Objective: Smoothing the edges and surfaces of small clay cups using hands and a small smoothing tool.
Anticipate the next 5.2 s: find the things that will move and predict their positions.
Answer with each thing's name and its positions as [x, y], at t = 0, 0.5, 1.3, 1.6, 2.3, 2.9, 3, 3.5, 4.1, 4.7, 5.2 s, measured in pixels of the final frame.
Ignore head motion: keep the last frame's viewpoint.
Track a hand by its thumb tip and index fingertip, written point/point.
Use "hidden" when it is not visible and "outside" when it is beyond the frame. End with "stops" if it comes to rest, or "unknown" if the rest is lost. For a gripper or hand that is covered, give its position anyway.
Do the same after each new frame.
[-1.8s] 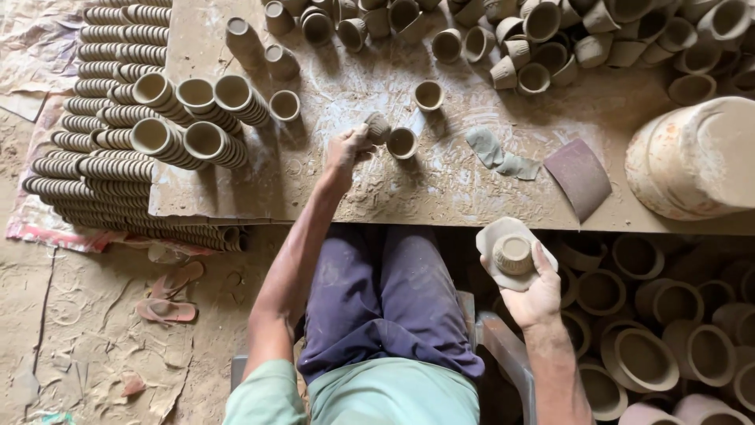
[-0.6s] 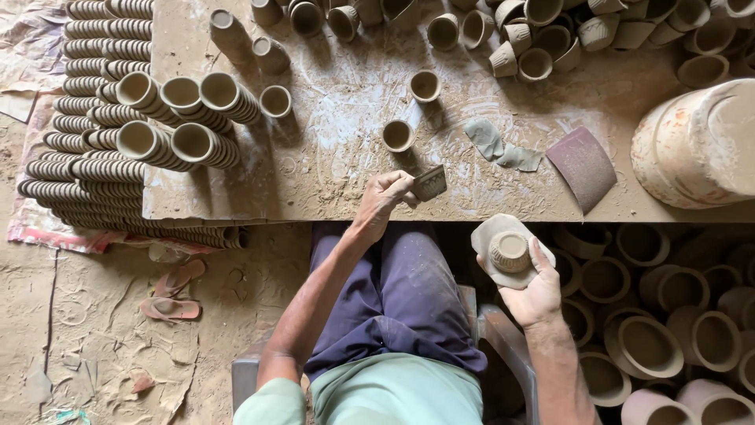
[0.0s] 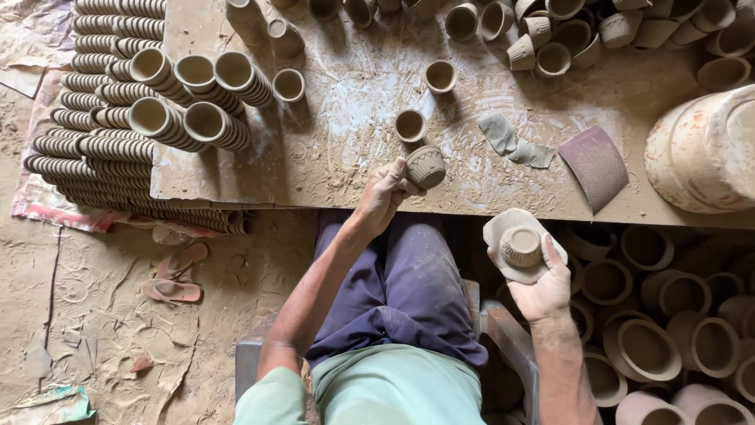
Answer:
small clay cup: [425, 168] [385, 91] stops
small clay cup: [409, 128] [409, 128] [422, 138] [424, 122] [416, 123] stops
small ribbed clay cup: [521, 246] [527, 248] [518, 245] [520, 245] [510, 252] [491, 262] [474, 255] [482, 254] [522, 265] [533, 271] [510, 271]
flat grey sanding pad: [514, 233] [520, 235] [511, 231] [512, 233] [525, 237] [528, 247] [529, 252] [535, 259] [522, 249] [517, 252] [527, 257]
left hand: [396, 160]/[413, 180] [380, 107]/[383, 110] [397, 130]/[403, 146] [415, 131]/[423, 134] [514, 276]/[514, 226] [468, 255]/[500, 244] [456, 237]/[490, 261] [474, 260]/[490, 235] [505, 291]/[503, 237] [469, 268]/[474, 252] [514, 295]/[513, 247]
right hand: [553, 234]/[525, 223] [558, 236]/[532, 225] [549, 233]/[523, 219] [551, 234]/[525, 221] [537, 248]/[512, 232] [553, 271]/[515, 252] [553, 274]/[524, 254] [567, 284]/[538, 259] [561, 268]/[521, 243] [566, 273]/[547, 259] [560, 291]/[535, 237]

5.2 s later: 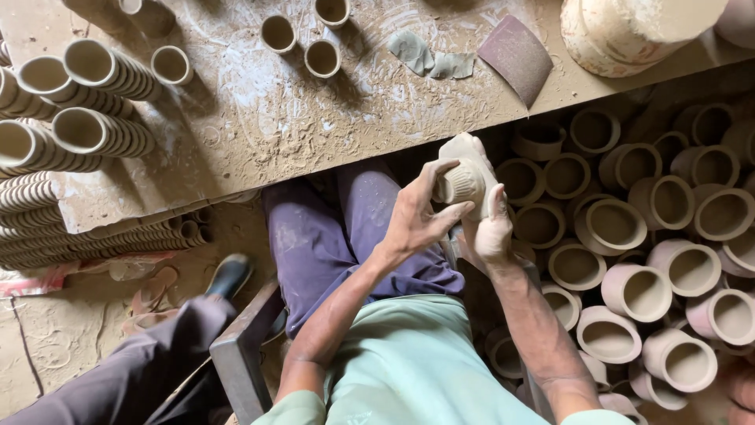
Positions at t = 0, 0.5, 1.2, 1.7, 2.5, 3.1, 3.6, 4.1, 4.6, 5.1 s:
small ribbed clay cup: [459, 184] [447, 182] [448, 168] [442, 182] [450, 166] [435, 185] [436, 164] [430, 174] [444, 187] [441, 174]
flat grey sanding pad: [471, 165] [466, 180] hidden hidden hidden hidden [473, 169] [447, 192] [461, 165] [451, 193]
left hand: [469, 207]/[455, 161] [453, 167]/[450, 156] [453, 154]/[459, 152] [444, 154]/[460, 162] [430, 140]/[453, 150] [431, 152]/[454, 157] [416, 133]/[443, 144] [435, 153]/[426, 156] [457, 179]/[445, 160] [438, 156]/[448, 153]
right hand: [506, 186]/[475, 145] [489, 197]/[472, 146] [416, 217]/[422, 163] [438, 189]/[443, 133] [417, 218]/[422, 159] [427, 185]/[427, 126] [488, 190]/[471, 169] [486, 178]/[441, 140] [503, 163]/[461, 123] [445, 229]/[470, 135]

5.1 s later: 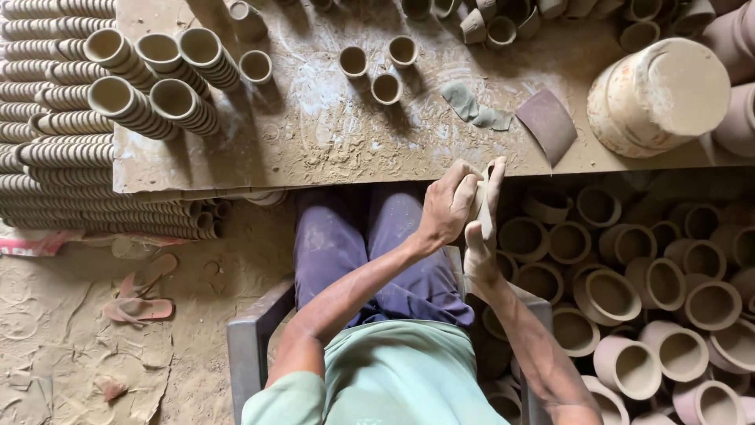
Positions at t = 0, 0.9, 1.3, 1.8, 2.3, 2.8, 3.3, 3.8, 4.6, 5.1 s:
small ribbed clay cup: [471, 195] [474, 216] [480, 218] hidden hidden hidden hidden hidden hidden [508, 240]
flat grey sanding pad: [485, 205] [497, 220] [492, 231] [461, 236] [463, 221] [485, 225] [507, 228] [508, 232] [510, 240] [514, 264]
left hand: [472, 178]/[479, 179] [487, 225]/[478, 206] [475, 206]/[482, 201] [469, 188]/[485, 197] [468, 185]/[483, 189] [478, 193]/[486, 202] [493, 231]/[493, 218] [491, 214]/[496, 222] [509, 218]/[510, 213] [508, 235]/[517, 230]
right hand: [480, 231]/[503, 162] [477, 203]/[466, 182] [515, 185]/[491, 181] [470, 199]/[471, 190] [460, 186]/[460, 184] [440, 213]/[446, 205] [534, 190]/[509, 192] [447, 257]/[463, 246] [524, 218]/[519, 211] [528, 245]/[529, 239]

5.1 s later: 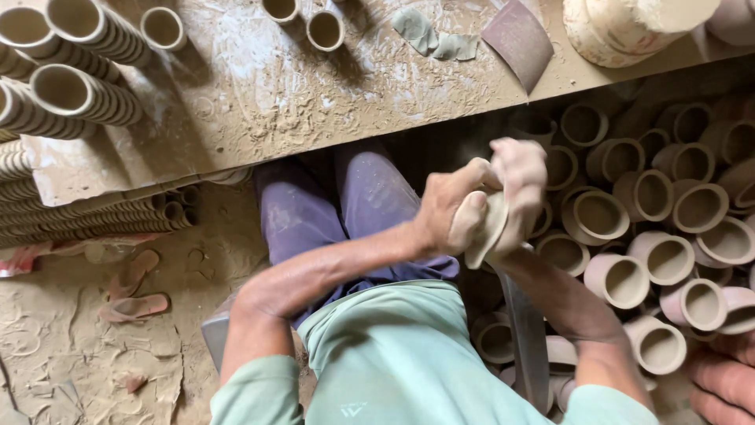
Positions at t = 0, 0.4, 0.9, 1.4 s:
small ribbed clay cup: [484, 201] [499, 190] hidden hidden
flat grey sanding pad: [490, 229] [494, 222] [493, 194] [493, 172]
left hand: [482, 196]/[492, 187] [504, 181]/[493, 173] [483, 198]/[487, 204] [443, 172]/[450, 155]
right hand: [502, 206]/[504, 198] [542, 184]/[513, 175] [459, 254]/[469, 242] [510, 110]/[490, 130]

